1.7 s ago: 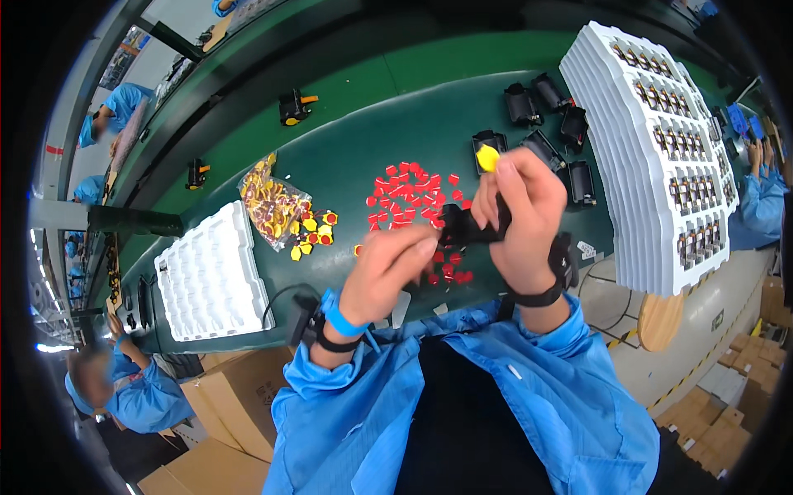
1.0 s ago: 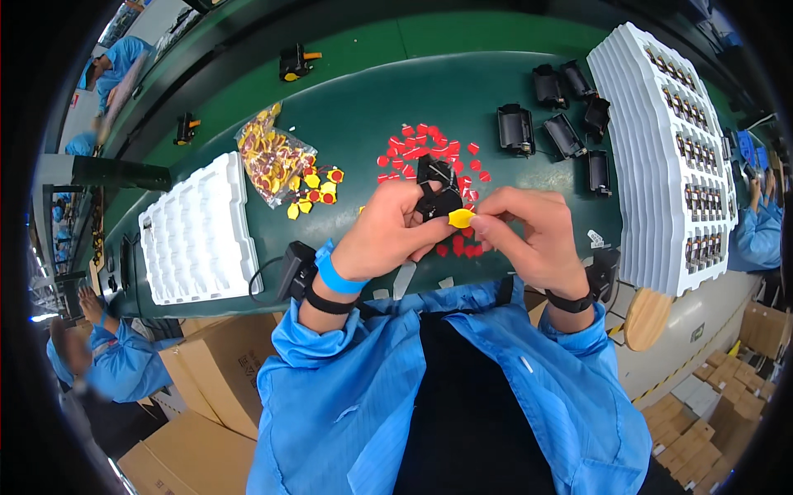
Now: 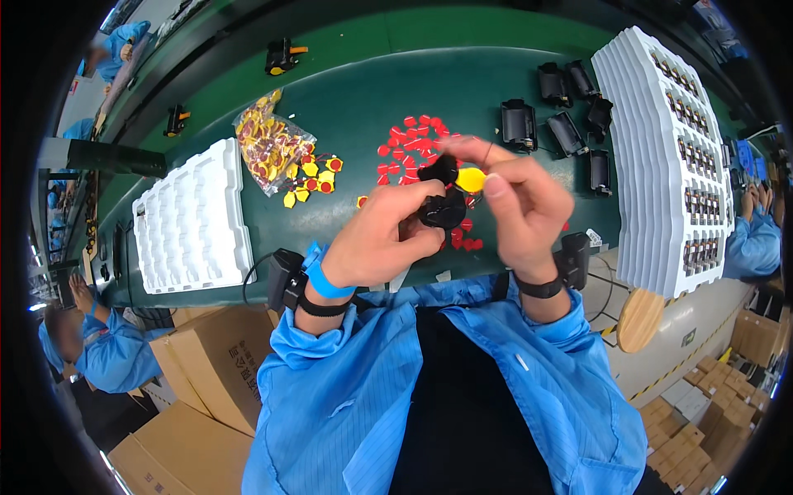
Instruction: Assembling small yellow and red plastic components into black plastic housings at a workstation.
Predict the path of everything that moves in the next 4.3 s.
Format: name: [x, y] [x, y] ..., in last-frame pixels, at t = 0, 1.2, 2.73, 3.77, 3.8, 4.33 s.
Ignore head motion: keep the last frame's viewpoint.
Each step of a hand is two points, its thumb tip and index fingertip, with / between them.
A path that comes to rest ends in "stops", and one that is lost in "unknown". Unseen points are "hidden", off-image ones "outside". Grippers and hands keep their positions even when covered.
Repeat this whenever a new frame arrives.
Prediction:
black plastic housing: [441, 192] [448, 210] [465, 242] [494, 188] [491, 189] [483, 181]
yellow wired component: [471, 179] [456, 225] hidden hidden hidden hidden
yellow wired component: [363, 202] [363, 202] [363, 202] [370, 198] [369, 196] [349, 170]
left hand: [436, 239]/[443, 217] [443, 247]/[458, 224] [455, 280]/[457, 264] [370, 201]/[365, 189] [374, 203]/[369, 192] [346, 182]/[335, 171]
right hand: [488, 177]/[479, 177] [470, 224]/[474, 224] [467, 277]/[476, 216] [501, 221]/[505, 205] [499, 219]/[504, 205] [517, 207]/[517, 193]

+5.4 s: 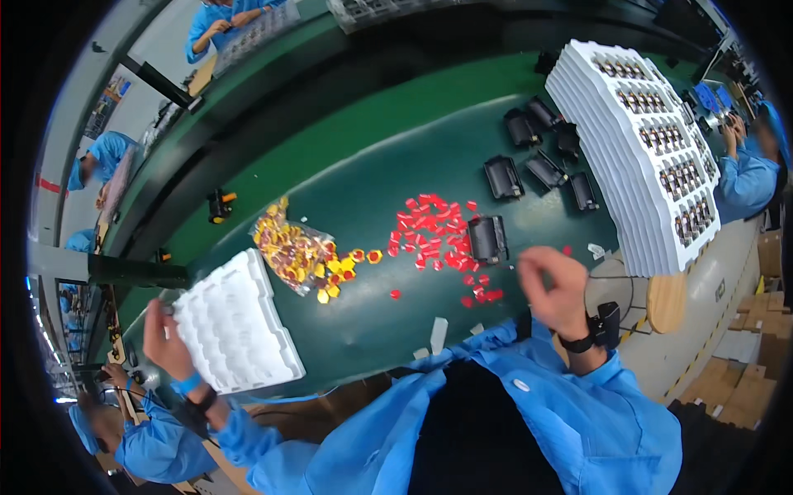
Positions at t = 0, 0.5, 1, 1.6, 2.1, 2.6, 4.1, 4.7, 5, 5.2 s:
black plastic housing: [487, 239] [487, 239] [500, 270] [490, 282] [493, 286] [489, 285] [496, 306] [476, 304] [441, 283] [406, 301]
metal mechanism with ribbon cable: [166, 317] [513, 301] [543, 267] [518, 269] [520, 278] [510, 276] [522, 296] [490, 282] [452, 270] [423, 287]
left hand: [164, 314]/[153, 298] [477, 323]/[497, 290] [490, 295]/[500, 233] [495, 309]/[492, 240] [499, 317]/[488, 247] [494, 315]/[482, 248] [499, 312]/[496, 288] [470, 287]/[473, 273] [438, 281]/[428, 258] [408, 302]/[395, 280]
right hand: [524, 264]/[523, 255] [519, 338]/[511, 292] [549, 298]/[544, 247] [528, 311]/[513, 263] [533, 311]/[522, 272] [527, 302]/[509, 258] [524, 306]/[524, 299] [493, 298]/[501, 298] [464, 286]/[469, 282] [443, 295]/[436, 281]

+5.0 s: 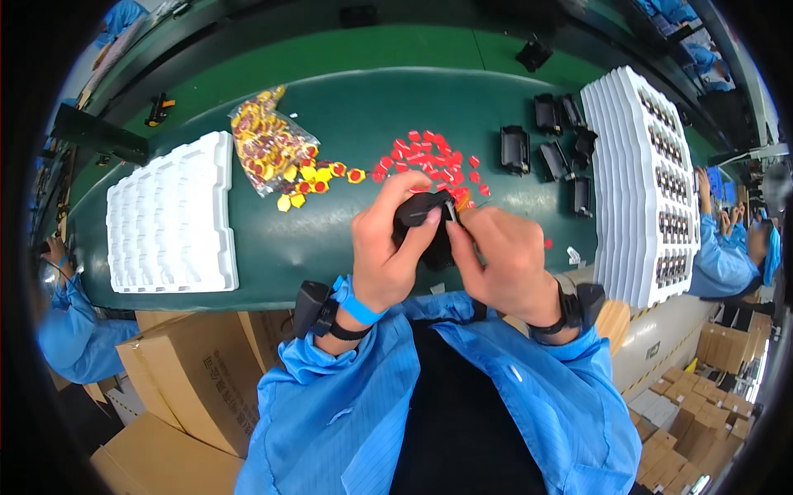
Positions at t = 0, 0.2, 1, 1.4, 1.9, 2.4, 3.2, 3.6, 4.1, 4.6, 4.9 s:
black plastic housing: [428, 223] [388, 229] [451, 39] [382, 36] stops
yellow wired component: hidden hidden [456, 52] [383, 47] stops
metal mechanism with ribbon cable: [450, 212] [417, 216] hidden hidden hidden hidden hidden hidden hidden hidden hidden
white tray of mechanisms: [663, 183] [663, 183] [663, 183] [663, 183] [676, 190] [662, 191] [679, 155] [238, 124] [156, 206] [166, 218] [164, 221]
left hand: [430, 218]/[428, 190] [390, 230]/[387, 199] [245, 241]/[210, 230] [237, 244]/[216, 224] [627, 273]/[614, 276] [662, 174]/[647, 161] [646, 60]/[650, 43] [133, 217]/[116, 177] [129, 255]/[126, 258] [183, 248]/[160, 246] [173, 279]/[154, 268]
right hand: [456, 232]/[463, 230] [436, 232]/[437, 213] [457, 28]/[472, 34] [611, 249]/[620, 247] [649, 261]/[656, 267] [665, 317]/[660, 317] [688, 283]/[699, 261] [524, 206]/[490, 112] [200, 201]/[194, 184] [237, 242]/[229, 240] [431, 297]/[415, 295]

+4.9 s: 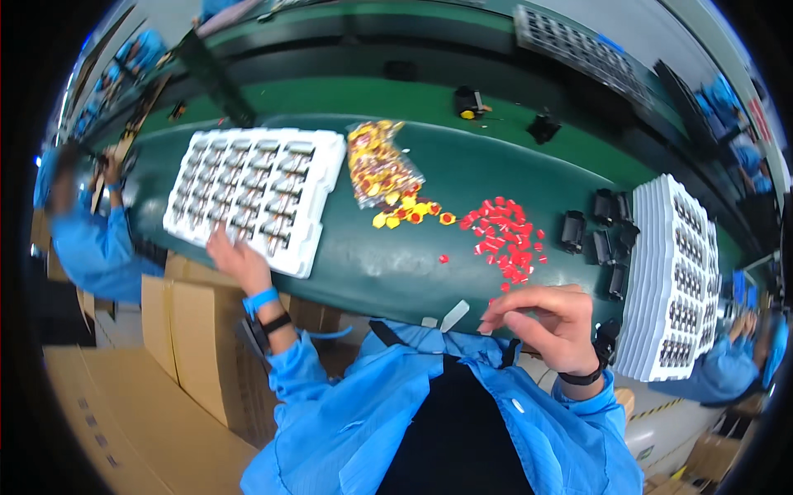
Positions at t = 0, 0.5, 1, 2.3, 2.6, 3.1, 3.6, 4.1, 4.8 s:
black plastic housing: [399, 71] [399, 71] [410, 93] [477, 178] [477, 178] [477, 178] [486, 174] [512, 238] [506, 235]
yellow wired component: hidden hidden hidden [521, 269] [535, 268] [589, 287] [580, 287] [581, 280] [558, 271]
left hand: [238, 240]/[223, 221] [330, 224]/[312, 190] [333, 223]/[319, 198] [499, 269]/[502, 276] [509, 281]/[514, 283] [498, 265]/[495, 265] [504, 167]/[474, 170] [523, 232]/[520, 232] [516, 250]/[511, 230]
right hand: [505, 322]/[495, 317] [447, 94]/[440, 80] [434, 117]/[432, 103] [509, 278]/[501, 283] [529, 274]/[518, 287] [586, 298]/[573, 309] [574, 297]/[564, 301] [571, 288]/[560, 290] [548, 282]/[547, 275]

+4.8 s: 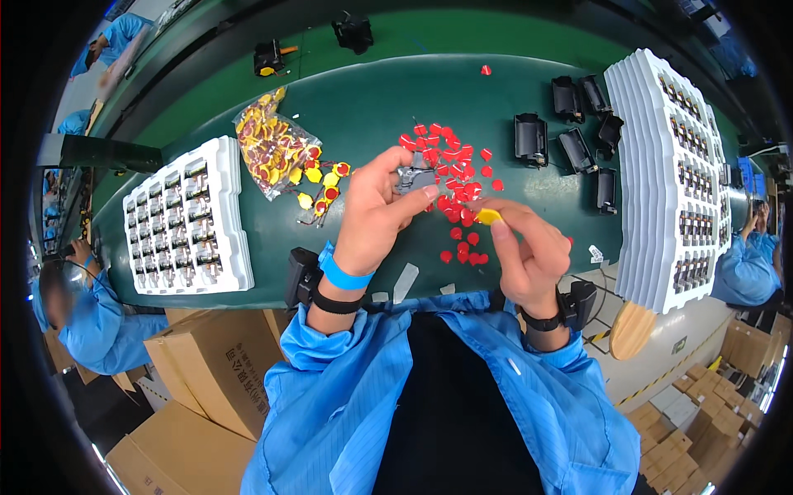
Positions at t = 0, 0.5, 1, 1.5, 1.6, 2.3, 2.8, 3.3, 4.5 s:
black plastic housing: [415, 179] [435, 213] [436, 212] [436, 244] [441, 233] [433, 50] [380, 11] stops
yellow wired component: [488, 217] [438, 233] [447, 242] [438, 262] [440, 253] [406, 76] [392, 19] [392, 19] hidden
left hand: [437, 193]/[424, 168] [431, 248]/[445, 207] [440, 263]/[451, 222] [429, 272]/[436, 240] [435, 260]/[442, 227] [362, 215]/[351, 185] [291, 260]/[292, 257] [300, 210]/[305, 185] [411, 277]/[440, 258]
right hand: [494, 221]/[489, 212] [452, 235]/[459, 236] [455, 243]/[472, 246] [441, 268]/[447, 202] [441, 265]/[456, 198] [471, 81]/[479, 73] [479, 83]/[482, 70] [517, 177]/[506, 165] [443, 236]/[438, 272]

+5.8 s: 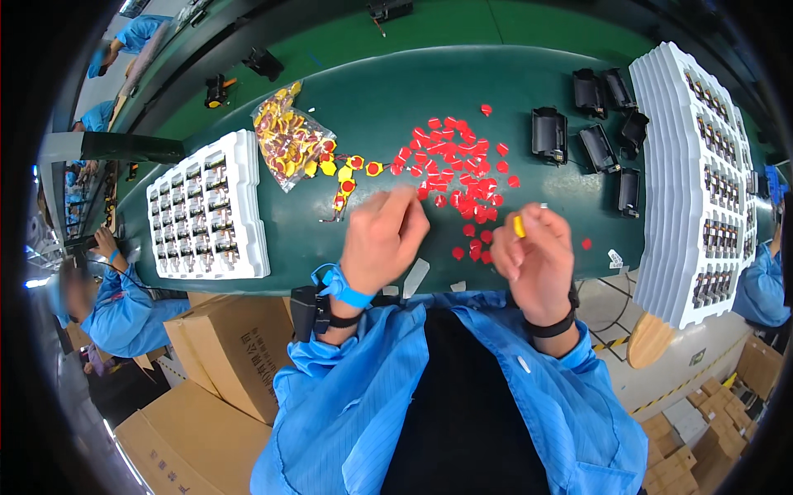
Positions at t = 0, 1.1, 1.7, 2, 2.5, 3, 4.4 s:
black plastic housing: [263, 63] [320, 58] [423, 201] [415, 216] [398, 259] [420, 265] [408, 12]
yellow wired component: [519, 226] [517, 220] [443, 224] [441, 241] [419, 274] [426, 280] [418, 25]
left hand: [420, 207]/[417, 202] [343, 63]/[340, 62] [456, 232]/[450, 213] [454, 250]/[445, 229] [449, 277]/[441, 243] [444, 262]/[448, 262] [297, 193]/[299, 193]
right hand: [530, 215]/[523, 232] [522, 221]/[516, 226] [472, 219]/[479, 216] [475, 229]/[484, 223] [450, 265]/[458, 196] [442, 270]/[457, 213] [505, 198]/[502, 192]

